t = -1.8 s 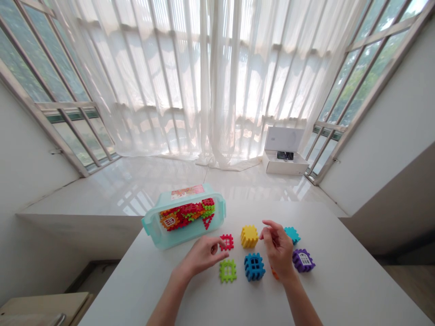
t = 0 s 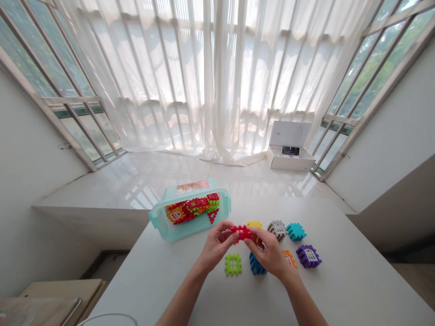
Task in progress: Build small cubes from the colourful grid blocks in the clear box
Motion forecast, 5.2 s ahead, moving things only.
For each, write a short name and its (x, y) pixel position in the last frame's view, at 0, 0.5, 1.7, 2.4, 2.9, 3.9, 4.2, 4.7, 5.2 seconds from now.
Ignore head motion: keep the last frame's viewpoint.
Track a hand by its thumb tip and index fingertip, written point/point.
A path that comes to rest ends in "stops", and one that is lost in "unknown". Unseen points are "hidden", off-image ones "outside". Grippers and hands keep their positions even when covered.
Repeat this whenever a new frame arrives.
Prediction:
red square grid block: (241, 233) (247, 243) (232, 236) stops
red square grid block: hidden hidden hidden hidden hidden hidden (194, 205) (194, 209) (215, 207)
left hand: (239, 234)/(234, 232) (244, 251)/(250, 235) (229, 245)/(233, 235) (229, 242)/(232, 239) (227, 243)/(229, 241) (231, 245)/(234, 233) (210, 217)/(211, 213) (194, 213)/(196, 207) (212, 216)/(212, 212)
right hand: (246, 240)/(243, 232) (249, 233)/(247, 228) (260, 226)/(257, 222) (259, 227)/(255, 224) (259, 227)/(256, 224) (259, 226)/(256, 225) (260, 226)/(257, 224) (260, 227)/(255, 225) (258, 228)/(253, 226)

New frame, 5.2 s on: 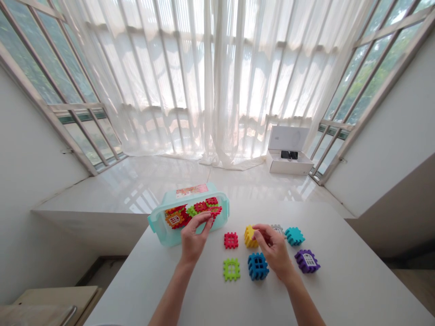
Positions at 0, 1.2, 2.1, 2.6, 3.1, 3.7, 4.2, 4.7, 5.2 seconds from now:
red square grid block: (213, 211) (230, 235) (232, 240) stops
left hand: (211, 220)/(211, 217) (229, 242)/(232, 233) (234, 246)/(236, 244) (232, 247)/(235, 245) (212, 222)/(215, 218) (201, 219)/(205, 208) (202, 219)/(205, 211) stops

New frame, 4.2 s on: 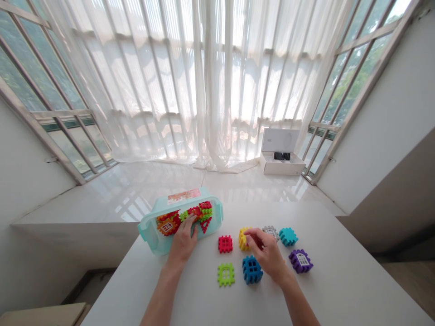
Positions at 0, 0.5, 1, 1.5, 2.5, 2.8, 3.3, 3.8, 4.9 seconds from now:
red square grid block: hidden hidden (195, 212) (197, 215) (230, 238) (230, 240) (223, 238) (224, 241) (224, 242)
left hand: (195, 225)/(198, 216) (195, 226)/(200, 219) (196, 226)/(199, 220) (195, 225)/(198, 216) (235, 249)/(236, 245) (237, 252)/(235, 238) (224, 248)/(226, 234) (226, 250)/(229, 242) (227, 251)/(228, 247)
right hand: (248, 237)/(244, 238) (247, 237)/(243, 239) (247, 237)/(243, 239) (247, 238)/(244, 239) (240, 245)/(238, 244) (242, 244)/(240, 244) (249, 235)/(246, 229) (248, 236)/(244, 234) (247, 236)/(244, 236)

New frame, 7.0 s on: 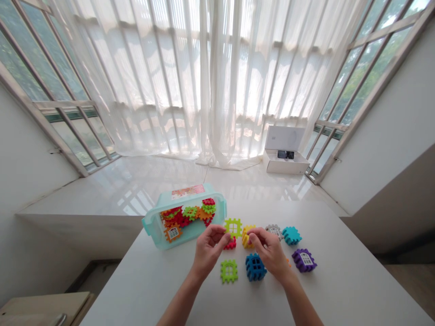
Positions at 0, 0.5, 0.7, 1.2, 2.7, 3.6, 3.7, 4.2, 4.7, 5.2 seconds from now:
lime green window block: (233, 228) (239, 241) (234, 240) (229, 270) stops
orange block with white window: (173, 233) (173, 233) (173, 233) (173, 233) (173, 233) (173, 233) (173, 233) (171, 230) (194, 225) (242, 239)
left hand: (229, 235)/(223, 233) (238, 252)/(239, 240) (234, 251)/(235, 239) (228, 281)/(231, 271) (227, 283)/(232, 272) (225, 271)/(227, 260) (214, 253)/(215, 250) (191, 240)/(186, 230) (194, 241)/(196, 225) (230, 243)/(239, 234)
right hand: (250, 235)/(246, 238) (244, 243)/(249, 256) (247, 240)/(246, 247) (258, 232)/(253, 237) (258, 232)/(255, 238) (258, 232)/(253, 236) (259, 232)/(253, 236) (258, 232)/(254, 237) (256, 235)/(253, 241) (251, 238)/(247, 238)

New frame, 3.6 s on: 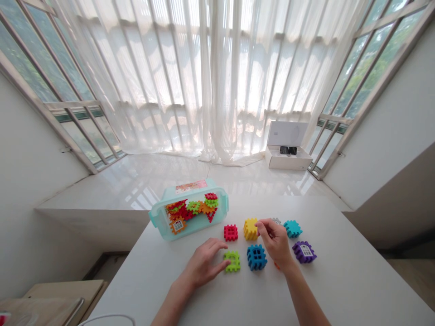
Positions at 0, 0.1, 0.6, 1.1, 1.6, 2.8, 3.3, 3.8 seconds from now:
orange block with white window: (177, 226) (177, 226) (175, 222) (197, 217) (242, 230) (261, 230) (285, 254) (284, 255)
left hand: (227, 260)/(229, 251) (216, 244)/(218, 241) (195, 232)/(190, 223) (197, 232)/(199, 218) (232, 235)/(240, 226) (236, 233)/(233, 222) (226, 226)/(227, 219) (226, 228)/(227, 222)
right hand: (259, 224)/(254, 228) (259, 224)/(254, 228) (259, 224)/(255, 229) (257, 226)/(253, 233) (251, 229)/(248, 230) (258, 240)/(261, 224) (285, 263)/(285, 250) (283, 261)/(282, 249)

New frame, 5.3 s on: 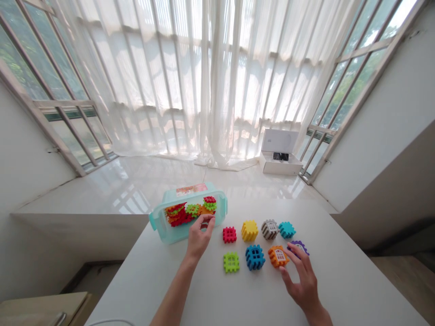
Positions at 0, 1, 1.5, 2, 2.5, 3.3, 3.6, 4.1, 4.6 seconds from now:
solid orange square block: hidden hidden (197, 210) (236, 231) (242, 228) (250, 231) (287, 255) (280, 254) (280, 254)
left hand: (215, 219)/(215, 219) (184, 214)/(187, 206) (197, 217)/(200, 216) (229, 238)/(234, 238) (236, 229)/(235, 222) (239, 232)/(239, 227) (225, 221)/(226, 218) (222, 219)/(223, 218) (221, 218)/(222, 219)
right hand: (284, 264)/(284, 250) (273, 234)/(267, 230) (273, 233)/(267, 231) (246, 246)/(240, 236) (250, 237)/(245, 234) (250, 243)/(252, 228) (284, 262)/(287, 250) (278, 260)/(279, 250) (278, 260)/(279, 250)

